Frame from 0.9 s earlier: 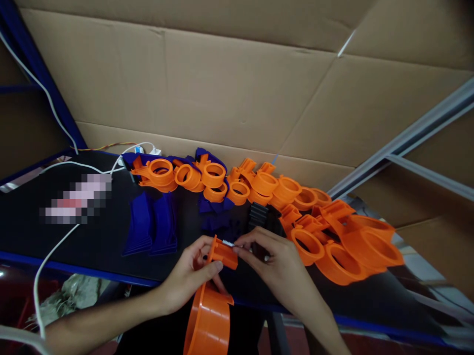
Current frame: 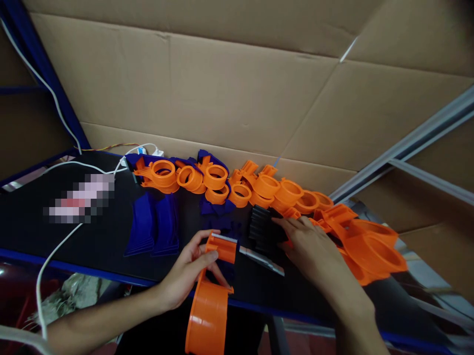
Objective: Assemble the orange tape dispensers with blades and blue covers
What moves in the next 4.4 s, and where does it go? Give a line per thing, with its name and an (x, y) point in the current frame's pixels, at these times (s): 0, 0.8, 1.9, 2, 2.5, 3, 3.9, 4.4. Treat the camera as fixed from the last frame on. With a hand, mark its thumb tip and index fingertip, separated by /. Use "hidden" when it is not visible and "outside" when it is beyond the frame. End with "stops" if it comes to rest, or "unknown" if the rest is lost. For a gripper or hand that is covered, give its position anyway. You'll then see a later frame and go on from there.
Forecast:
orange tape dispenser body: (209, 300) (216, 300) (219, 306) (218, 305) (219, 307) (200, 306) (191, 302) (200, 298)
serrated metal blade: (224, 238) (218, 233) (220, 238) (221, 239) (222, 242) (215, 236) (208, 233) (205, 227)
black roller: (276, 229) (238, 245) (222, 246) (222, 247) (222, 250) (215, 243) (208, 239) (205, 234)
left hand: (216, 249)/(219, 232) (216, 247)/(216, 234) (220, 260)/(217, 238) (220, 261)/(217, 238) (223, 267)/(220, 237) (211, 246)/(217, 238) (204, 237)/(215, 243) (201, 234)/(209, 231)
right hand: (288, 238)/(274, 217) (239, 256)/(239, 231) (235, 254)/(234, 252) (234, 256)/(231, 251) (234, 258)/(232, 256) (237, 257)/(229, 247) (235, 246)/(226, 234) (241, 233)/(235, 231)

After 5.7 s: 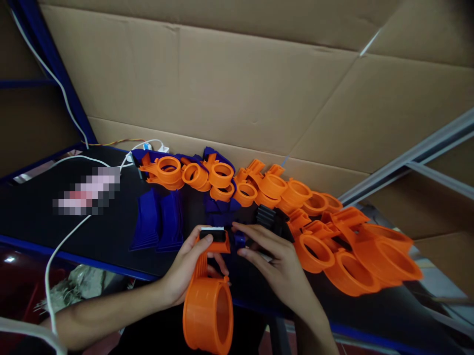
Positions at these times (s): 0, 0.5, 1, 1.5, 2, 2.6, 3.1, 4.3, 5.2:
orange tape dispenser body: (207, 299) (206, 301) (207, 306) (213, 314) (215, 319) (232, 317) (236, 304) (210, 299) (230, 282)
serrated metal blade: (213, 228) (214, 231) (214, 235) (216, 244) (218, 254) (229, 262) (236, 253) (211, 245) (199, 240)
black roller: (213, 236) (214, 238) (213, 243) (215, 253) (216, 264) (234, 271) hidden hidden hidden
small blue end cap: (239, 240) (232, 245) (227, 251) (231, 260) (233, 275) (246, 265) hidden (198, 261) (201, 246)
curved blue cover: (171, 218) (171, 218) (171, 218) (171, 218) (171, 218) (171, 218) (171, 218) (182, 197) (233, 247)
left hand: (212, 234)/(214, 233) (220, 243)/(217, 234) (220, 248)/(220, 240) (223, 260)/(219, 248) (224, 271)/(221, 254) (226, 299)/(238, 245) (212, 270)/(237, 247) (203, 272)/(220, 244) (205, 246)/(200, 230)
right hand: (239, 246)/(232, 223) (232, 253)/(227, 233) (233, 262)/(228, 240) (240, 272)/(232, 252) (246, 281)/(234, 261) (275, 306)/(255, 278) (251, 337)/(246, 320) (190, 189)/(193, 196) (251, 265)/(238, 242)

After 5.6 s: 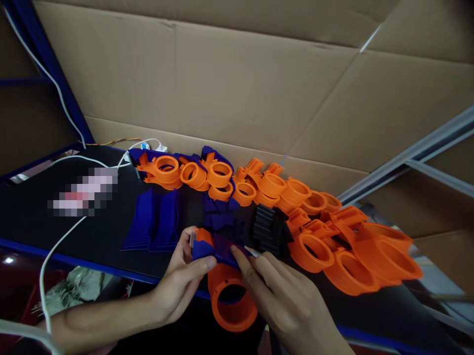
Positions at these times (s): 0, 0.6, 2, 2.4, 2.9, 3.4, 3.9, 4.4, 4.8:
orange tape dispenser body: (228, 286) (231, 291) (227, 295) (249, 276) (215, 153) (197, 147) stops
serrated metal blade: (192, 240) (192, 245) (195, 266) (212, 221) hidden hidden hidden hidden hidden
small blue end cap: (201, 251) (201, 258) (203, 296) (216, 235) (199, 133) hidden hidden hidden hidden
curved blue cover: (231, 251) (231, 258) (246, 288) (251, 247) (217, 135) (186, 141) stops
orange tape dispenser body: (270, 182) (270, 182) (270, 182) (270, 182) (269, 182) (269, 181) (268, 181) (256, 172) (225, 273)
left hand: (211, 257)/(201, 229) (210, 263)/(200, 233) (227, 310)/(213, 244) (218, 260)/(214, 227) (229, 270)/(238, 258) (229, 269)/(240, 265) (228, 265)/(237, 265) (223, 262)/(236, 259) (207, 239)/(222, 223)
right hand: (256, 271)/(236, 250) (260, 278)/(237, 255) (247, 292)/(242, 258) (263, 259)/(246, 237) (217, 142)/(217, 135) (201, 128)/(199, 128) (243, 194)/(243, 189) (265, 183)/(267, 184) (245, 317)/(239, 314)

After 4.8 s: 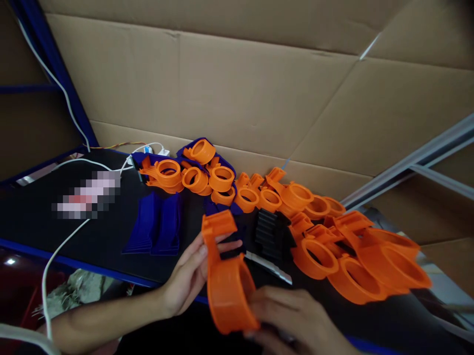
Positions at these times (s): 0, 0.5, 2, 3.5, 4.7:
orange tape dispenser body: (226, 279) (197, 301) (209, 308) (199, 307) (206, 306)
serrated metal blade: hidden (251, 257) (238, 240) (216, 237) (207, 232)
black roller: hidden hidden hidden (264, 242) (213, 240)
left hand: (207, 243)/(222, 228) (213, 245)/(227, 247) (224, 255)/(230, 248) (215, 246)/(219, 241) (216, 247)/(213, 239)
right hand: (247, 324)/(240, 321) (268, 265)/(261, 262) (249, 243)/(244, 245) (261, 244)/(257, 235) (221, 245)/(212, 235)

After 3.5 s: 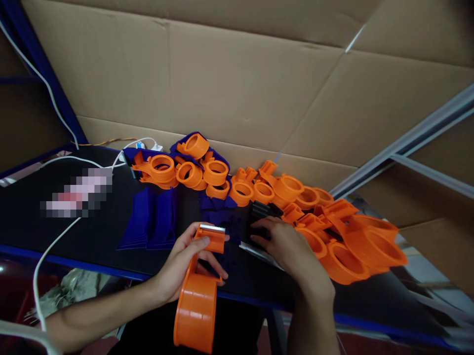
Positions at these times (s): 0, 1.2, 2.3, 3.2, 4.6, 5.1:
serrated metal blade: (213, 228) (203, 223) (203, 226) (201, 224) stops
black roller: (259, 232) (209, 231) (201, 236) (201, 233) stops
left hand: (211, 236)/(215, 232) (212, 237)/(209, 230) (210, 241)/(205, 227) (202, 236)/(208, 233) (205, 233)/(204, 223) (206, 234)/(205, 226)
right hand: (256, 234)/(252, 226) (217, 235)/(208, 226) (216, 251)/(205, 247) (240, 235)/(234, 226) (239, 237)/(232, 228) (236, 233)/(231, 228)

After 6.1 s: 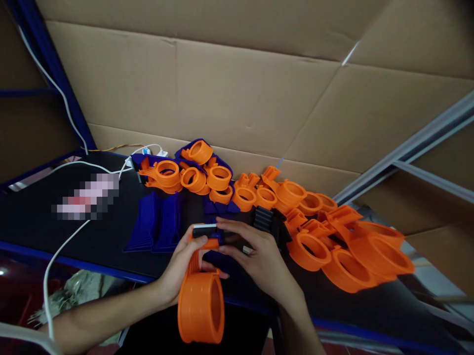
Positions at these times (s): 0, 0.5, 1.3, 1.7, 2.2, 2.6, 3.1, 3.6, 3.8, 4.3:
orange tape dispenser body: (200, 294) (201, 296) (203, 302) (214, 308) (243, 303) (224, 304) (221, 291) (211, 296) (212, 290) (208, 287)
serrated metal blade: (204, 225) (206, 229) (206, 229) (206, 242) (219, 235) (218, 240) (219, 224) hidden hidden hidden
black roller: (204, 232) (206, 236) (206, 237) (206, 250) (221, 243) (222, 247) hidden hidden hidden hidden
small blue end cap: (221, 235) (222, 240) (218, 242) (222, 257) (237, 246) (230, 260) (214, 245) (201, 233) (198, 234) (191, 235)
curved blue cover: (168, 223) (168, 223) (168, 223) (168, 223) (168, 223) (168, 223) (168, 223) (168, 223) (168, 225) (173, 189)
left hand: (208, 237)/(206, 229) (213, 240)/(209, 232) (214, 242)/(212, 233) (215, 254)/(211, 242) (212, 253)/(220, 225) (217, 261)/(221, 236) (198, 236)/(228, 234) (203, 231)/(226, 246) (203, 230)/(225, 250) (194, 226)/(219, 234)
right hand: (223, 245)/(217, 224) (224, 250)/(217, 227) (224, 254)/(217, 231) (227, 263)/(220, 244) (238, 253)/(233, 236) (225, 317)/(231, 302) (238, 272)/(237, 281) (182, 201)/(200, 207) (166, 214)/(177, 213) (186, 178)/(191, 188)

